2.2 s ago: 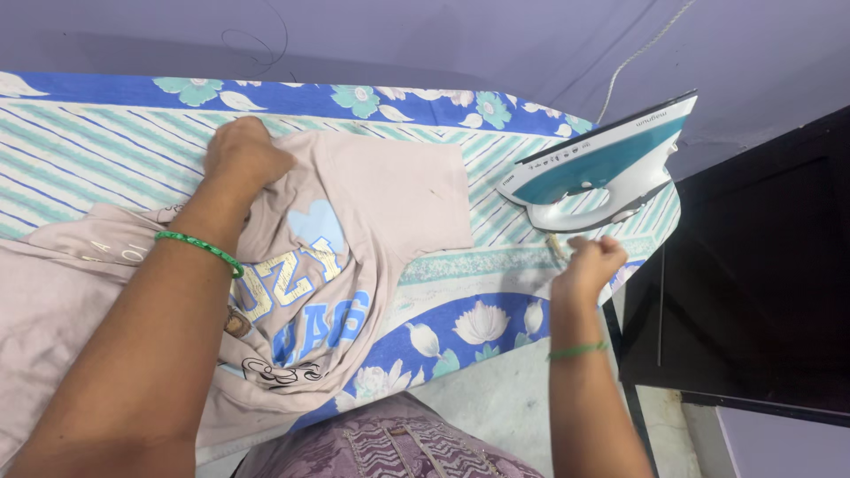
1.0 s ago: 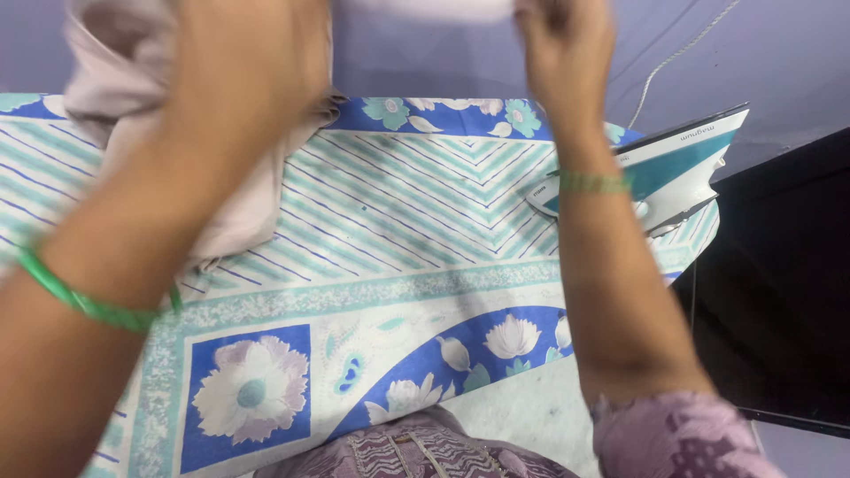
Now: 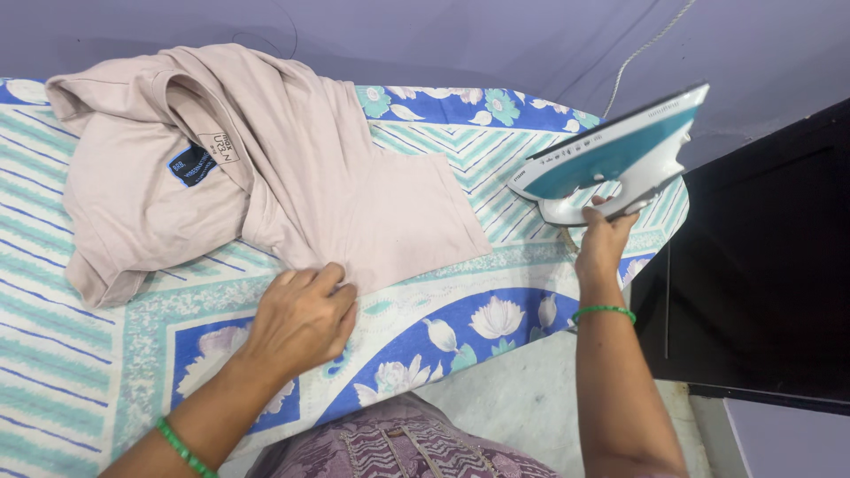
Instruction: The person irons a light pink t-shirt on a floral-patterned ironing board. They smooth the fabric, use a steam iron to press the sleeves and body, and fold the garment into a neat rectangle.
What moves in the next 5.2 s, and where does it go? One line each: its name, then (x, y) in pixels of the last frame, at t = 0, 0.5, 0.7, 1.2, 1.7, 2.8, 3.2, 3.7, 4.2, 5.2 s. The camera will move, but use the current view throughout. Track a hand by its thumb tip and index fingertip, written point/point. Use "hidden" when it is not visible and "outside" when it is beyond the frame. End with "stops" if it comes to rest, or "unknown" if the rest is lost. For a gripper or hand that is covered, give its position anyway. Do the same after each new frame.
light pink printed t-shirt: (259, 173) (283, 170) (283, 170) (283, 170) (283, 170) (283, 170) (307, 152) (314, 137) outside (245, 296)
teal and white steam iron: (614, 159) (481, 239) (451, 248) (470, 191) (496, 213) (606, 159) (605, 145) stops
left hand: (348, 304)/(348, 293) (371, 271)/(373, 251) (371, 254)/(377, 235) (435, 234)/(445, 203) (421, 254)/(431, 214) (406, 259)/(406, 224) (240, 114)/(256, 75) (235, 72)/(241, 54) outside (404, 275)/(426, 256)
right hand: (585, 207)/(619, 189) (516, 232)/(510, 197) (467, 234)/(470, 200) (477, 156)/(481, 150) (502, 194)/(513, 173) (575, 214)/(598, 200) (364, 261)/(373, 229) (287, 210)/(312, 144) (179, 175)/(160, 150) (460, 315)/(459, 293)

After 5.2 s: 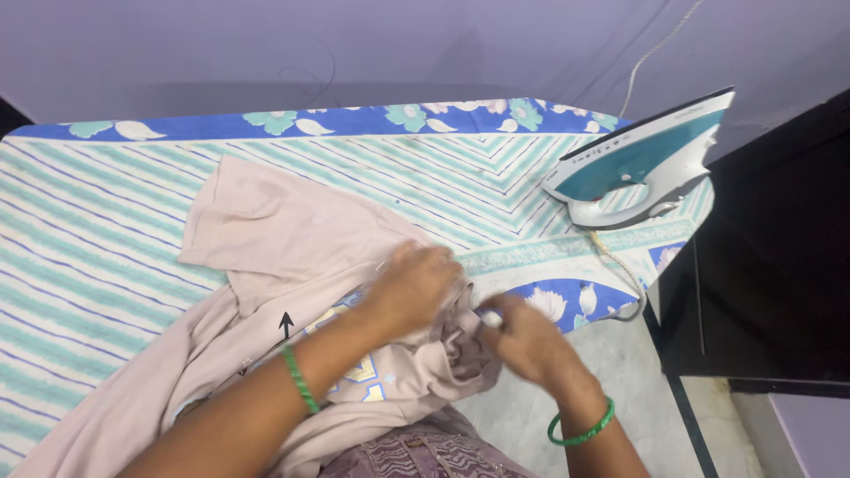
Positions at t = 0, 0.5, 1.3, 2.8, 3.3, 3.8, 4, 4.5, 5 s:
light pink printed t-shirt: (286, 319) (302, 346) (298, 353) (368, 344) (360, 351) (354, 351) (353, 340) (354, 343) (361, 336)
left hand: (433, 291)/(453, 272) (243, 193)/(227, 171) (234, 176)/(234, 170) (384, 185)/(374, 179) (348, 202)/(335, 197) (329, 192)/(314, 171) (312, 172)/(305, 148) (333, 225)/(334, 184) (405, 167)/(422, 160)
right hand: (489, 330)/(487, 308) (396, 237)/(398, 224) (368, 236)/(373, 223) (468, 184)/(477, 179) (453, 178)/(438, 164) (423, 141)/(434, 151) (419, 130)/(425, 124) (448, 220)/(468, 225) (455, 241)/(469, 235)

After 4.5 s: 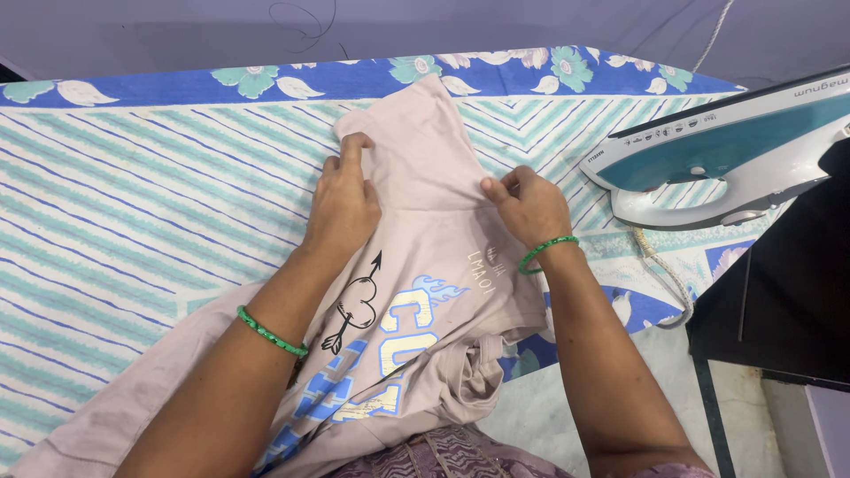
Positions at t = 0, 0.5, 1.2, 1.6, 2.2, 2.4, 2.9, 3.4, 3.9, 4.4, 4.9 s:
light pink printed t-shirt: (385, 312) (390, 304) (396, 305) (396, 305) (402, 300) (399, 299) (384, 309) (370, 312) (374, 309) (365, 318) (362, 344)
teal and white steam iron: (717, 157) (717, 157) (717, 157) (717, 157) (717, 157) (717, 157) (724, 167) (586, 178) (531, 125) (446, 167) (379, 188)
left hand: (364, 184)/(365, 137) (443, 120)/(463, 113) (462, 128)/(470, 131) (451, 123)/(455, 122) (471, 115)/(479, 95) (465, 126)/(472, 100) (373, 165)/(353, 144) (355, 189)/(354, 162) (355, 199)/(343, 154) (348, 204)/(322, 152) (431, 259)/(433, 238)
right hand: (487, 183)/(507, 188) (493, 206)/(508, 200) (479, 227)/(491, 218) (492, 209)/(499, 212) (533, 193)/(532, 200) (541, 190)/(546, 193) (651, 225)/(703, 217) (642, 179)/(653, 129) (605, 127)/(593, 74) (526, 144)/(500, 92) (443, 149)/(422, 92)

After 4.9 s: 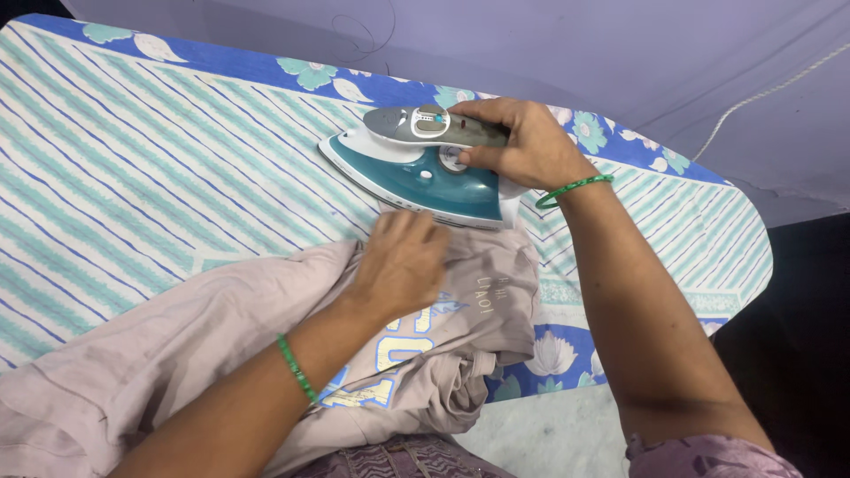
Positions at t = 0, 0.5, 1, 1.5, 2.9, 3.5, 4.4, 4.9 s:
light pink printed t-shirt: (359, 332) (367, 335) (373, 314) (377, 312) (264, 216) (293, 235) (278, 244) (262, 246)
teal and white steam iron: (425, 166) (432, 194) (509, 174) (652, 132) (720, 139) (720, 139) (611, 186) (582, 222)
left hand: (436, 263)/(441, 243) (431, 259)/(440, 239) (416, 187)/(417, 151) (397, 167)/(381, 145) outside (419, 274)/(440, 246) (482, 277)/(493, 269) (411, 174)/(405, 145)
right hand: (465, 163)/(455, 114) (474, 194)/(449, 148) (546, 163)/(542, 126) (626, 186)/(649, 163) unknown

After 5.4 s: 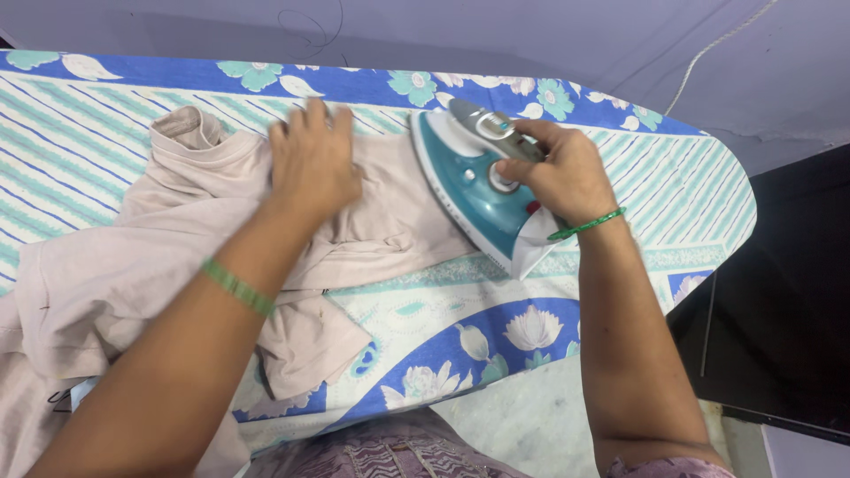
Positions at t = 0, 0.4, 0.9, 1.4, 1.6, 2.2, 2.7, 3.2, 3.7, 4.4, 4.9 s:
light pink printed t-shirt: (219, 252) (224, 272) (238, 271) (215, 248) (215, 248) (254, 273) (284, 261) (282, 221) (281, 200) (398, 201) (398, 202)
teal and white steam iron: (481, 183) (445, 185) (459, 197) (653, 141) (737, 136) (766, 145) stops
left hand: (357, 180)/(346, 128) (381, 288)/(399, 266) (427, 258)/(415, 246) (382, 190)/(382, 158) (376, 175)/(362, 137) (391, 224)/(383, 200) (423, 186)/(399, 145) outside outside (299, 87)/(307, 76) (294, 67)/(298, 55)
right hand: (502, 170)/(513, 128) (472, 165)/(482, 121) (481, 174)/(491, 129) (656, 159)/(679, 123) (683, 186)/(720, 144) (644, 211)/(661, 215) (428, 165)/(408, 148) (392, 31)/(406, 26) (285, 168)/(291, 155) (400, 134)/(400, 124) (374, 172)/(388, 162)

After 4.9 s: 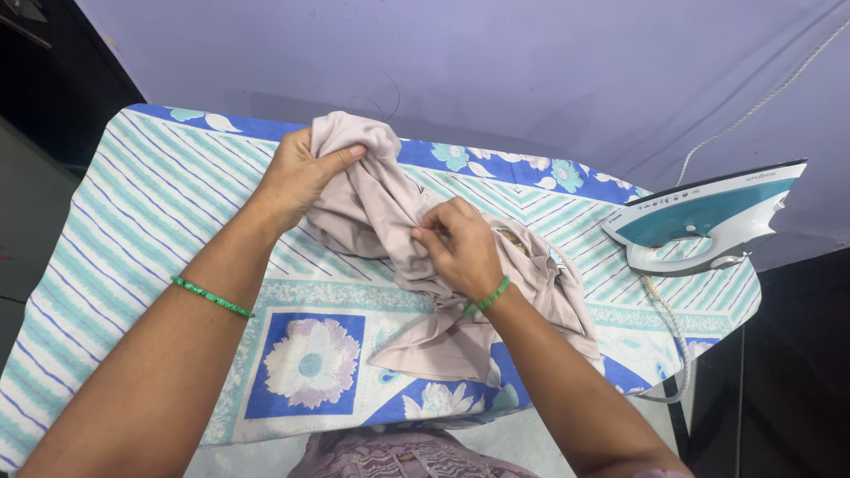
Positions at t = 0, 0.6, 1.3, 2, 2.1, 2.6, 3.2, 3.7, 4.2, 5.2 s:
light pink printed t-shirt: (432, 259) (439, 259) (442, 248) (448, 180) (429, 167) (384, 245) (382, 298) (372, 300) (355, 266) (390, 261)
left hand: (360, 150)/(364, 141) (364, 144)/(367, 132) (362, 123)/(362, 112) outside (216, 2)/outside (276, 75)/(280, 60) (301, 126)/(279, 109) (279, 100)/(255, 80) unknown
right hand: (412, 233)/(425, 226) (423, 248)/(423, 232) (460, 255)/(456, 250) (615, 191)/(621, 167) (699, 183)/(692, 157) (616, 62)/(625, 55) (473, 163)/(473, 139) (426, 163)/(430, 149) (410, 162)/(426, 113) (410, 362)/(401, 332)

